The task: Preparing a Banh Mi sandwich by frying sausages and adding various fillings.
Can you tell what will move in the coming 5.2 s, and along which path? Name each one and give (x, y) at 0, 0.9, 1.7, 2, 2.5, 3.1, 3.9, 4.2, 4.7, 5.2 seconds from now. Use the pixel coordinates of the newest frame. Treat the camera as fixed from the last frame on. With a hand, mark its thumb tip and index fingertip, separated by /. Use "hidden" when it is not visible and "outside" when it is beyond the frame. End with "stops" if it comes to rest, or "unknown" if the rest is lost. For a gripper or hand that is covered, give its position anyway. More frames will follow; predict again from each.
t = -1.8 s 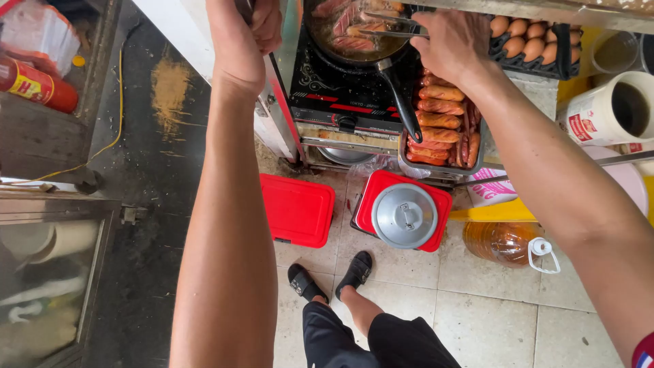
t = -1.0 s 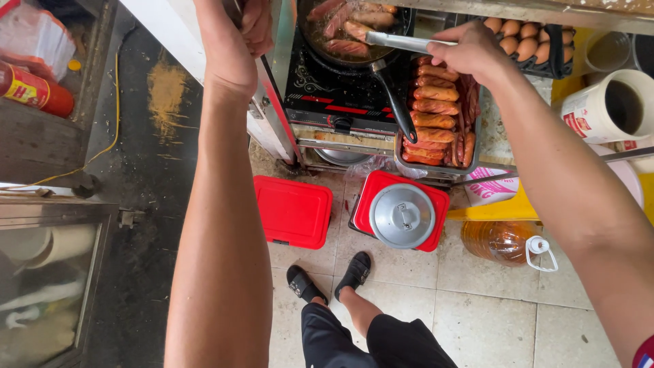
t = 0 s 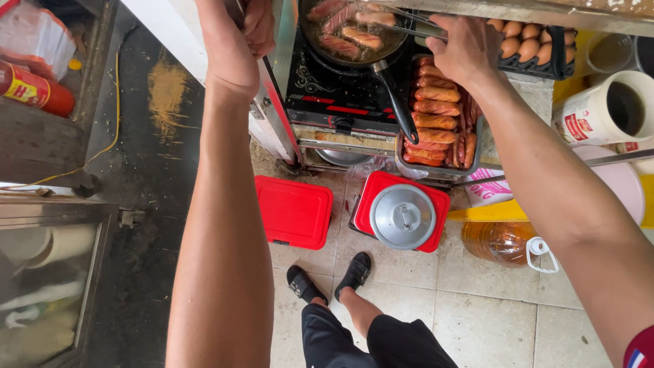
metal tongs: (414, 24) (417, 21) (410, 50) (406, 37) (420, 26) (504, 62) (484, 53) (493, 41) (431, 46) (403, 25)
golden-brown sausage: hidden hidden (360, 31) (364, 31) (377, 25) (455, 53) (442, 59) (439, 60) (439, 60) hidden
right hand: (431, 40)/(435, 17) (428, 31)/(436, 13) (428, 66)/(431, 49) (422, 49)/(428, 33) (438, 38)/(443, 19) (523, 76)/(523, 54) (508, 57)/(503, 38) (514, 52)/(516, 31) (443, 64)/(452, 56) (413, 41)/(422, 23)

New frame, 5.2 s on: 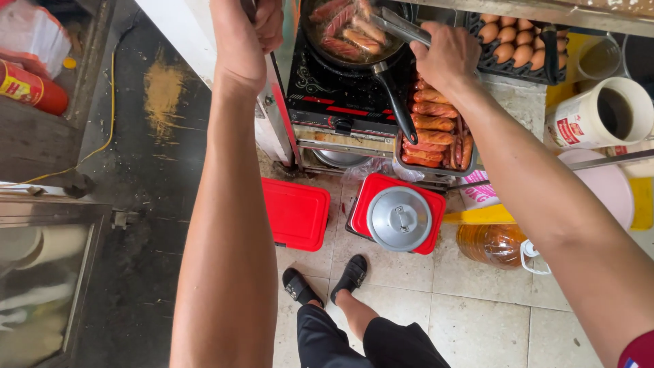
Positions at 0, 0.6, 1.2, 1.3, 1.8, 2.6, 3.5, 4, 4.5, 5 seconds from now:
metal tongs: (405, 28) (402, 23) (414, 46) (415, 43) (409, 42) (405, 50) (396, 54) (400, 57) (385, 50) (393, 54)
pale brown sausage: (370, 30) (370, 30) (370, 30) (370, 30) (370, 30) (371, 20) (378, 14) stops
pale pink sausage: (366, 9) (369, 7) (376, 11) (376, 11) (387, 10) stops
right hand: (415, 43)/(423, 26) (414, 37)/(420, 17) (435, 48)/(423, 62) (438, 45)/(431, 56) (425, 56)/(426, 37) (429, 54)/(414, 67) (409, 66)/(411, 53) (417, 55)/(403, 73) (401, 66)/(402, 45) (417, 57)/(414, 60)

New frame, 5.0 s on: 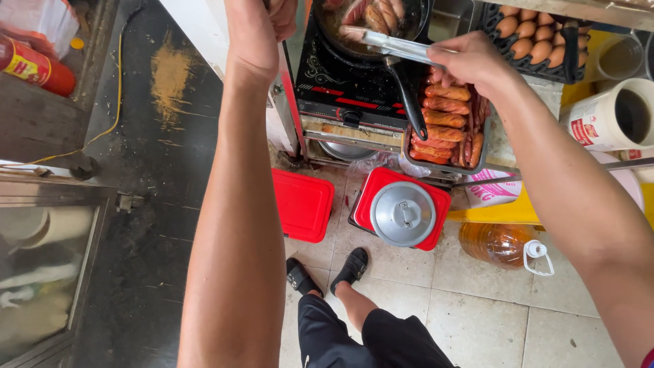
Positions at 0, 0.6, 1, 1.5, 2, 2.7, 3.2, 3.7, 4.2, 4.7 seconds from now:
metal tongs: (405, 48) (410, 35) (396, 49) (400, 33) (372, 28) (367, 22) (367, 26) (346, 6) (370, 30) (370, 32)
scored red sausage: (356, 35) (364, 40) (369, 36) hidden hidden hidden hidden hidden hidden hidden
light brown sausage: (376, 20) (376, 20) (376, 20) (384, 31) (387, 13) stops
right hand: (430, 52)/(427, 55) (424, 48)/(431, 37) (409, 66)/(413, 47) (411, 51)/(421, 29) (377, 44)/(388, 39) (373, 38)/(379, 25) (375, 46)/(383, 24) (358, 27)/outside (378, 51)/(388, 27) (382, 46)/(388, 40)

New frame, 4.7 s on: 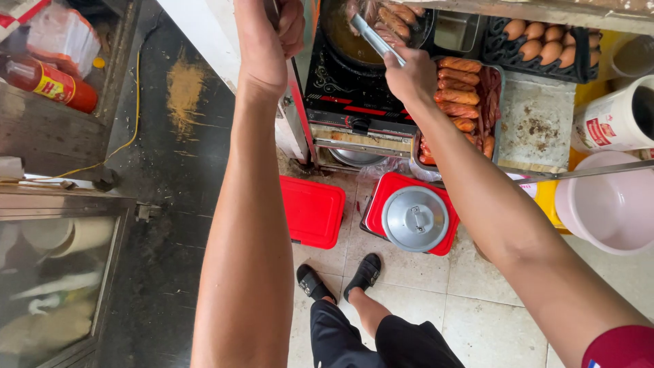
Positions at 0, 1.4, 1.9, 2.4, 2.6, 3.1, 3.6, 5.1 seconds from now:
metal tongs: (377, 40) (391, 39) (382, 43) (420, 53) (414, 54) (420, 41) (410, 42) (438, 43)
scored red sausage: (353, 14) hidden (368, 16) (359, 32) stops
right hand: (389, 53)/(395, 48) (404, 58)/(405, 44) (391, 65)/(398, 43) (431, 74)/(438, 50) (426, 73)/(431, 50) (429, 61)/(438, 38) (422, 57)/(424, 39) (463, 49)/(446, 60)

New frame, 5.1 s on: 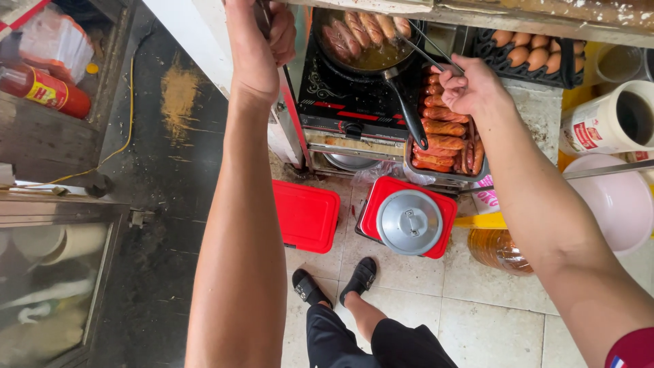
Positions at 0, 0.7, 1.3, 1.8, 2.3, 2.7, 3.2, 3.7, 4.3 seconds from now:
metal tongs: (429, 50) (426, 36) (366, 66) (378, 71) (389, 50) (382, 62) (381, 65) (385, 71) (396, 59)
right hand: (453, 56)/(437, 67) (431, 52)/(440, 32) (379, 81)/(383, 59) (403, 75)/(383, 88) (410, 61)/(411, 54) (398, 81)/(405, 61) (400, 75)/(397, 78) (407, 73)/(392, 88) (409, 78)/(417, 57)

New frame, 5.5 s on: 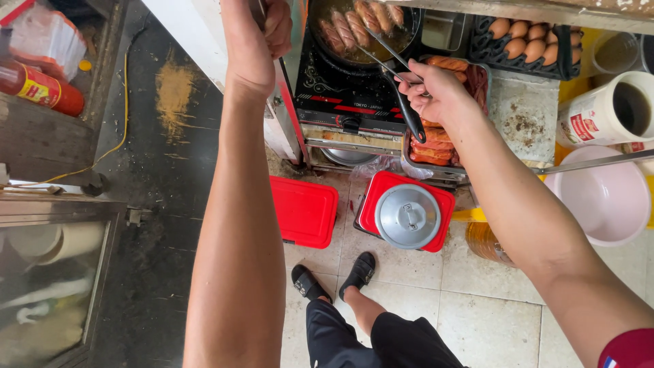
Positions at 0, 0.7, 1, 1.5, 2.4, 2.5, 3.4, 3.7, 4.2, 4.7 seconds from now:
metal tongs: (388, 58) (419, 46) (444, 75) (410, 148) (406, 137) (405, 132) (388, 86) (375, 70) (363, 56) (360, 61)
left hand: outside/(260, 31) outside/(256, 22) outside (310, 189)/(322, 172) (240, 27)/(230, 14) (229, 18)/(253, 2) outside/(276, 28) outside/(286, 15) outside/(283, 6) outside/(275, 7)
right hand: (412, 61)/(399, 77) (415, 63)/(431, 45) (460, 89)/(439, 106) (436, 172)/(409, 189) (428, 147)/(416, 164) (427, 141)/(416, 160) (397, 109)/(391, 116) (385, 93)/(396, 75) (376, 74)/(380, 57) (382, 69)/(370, 81)

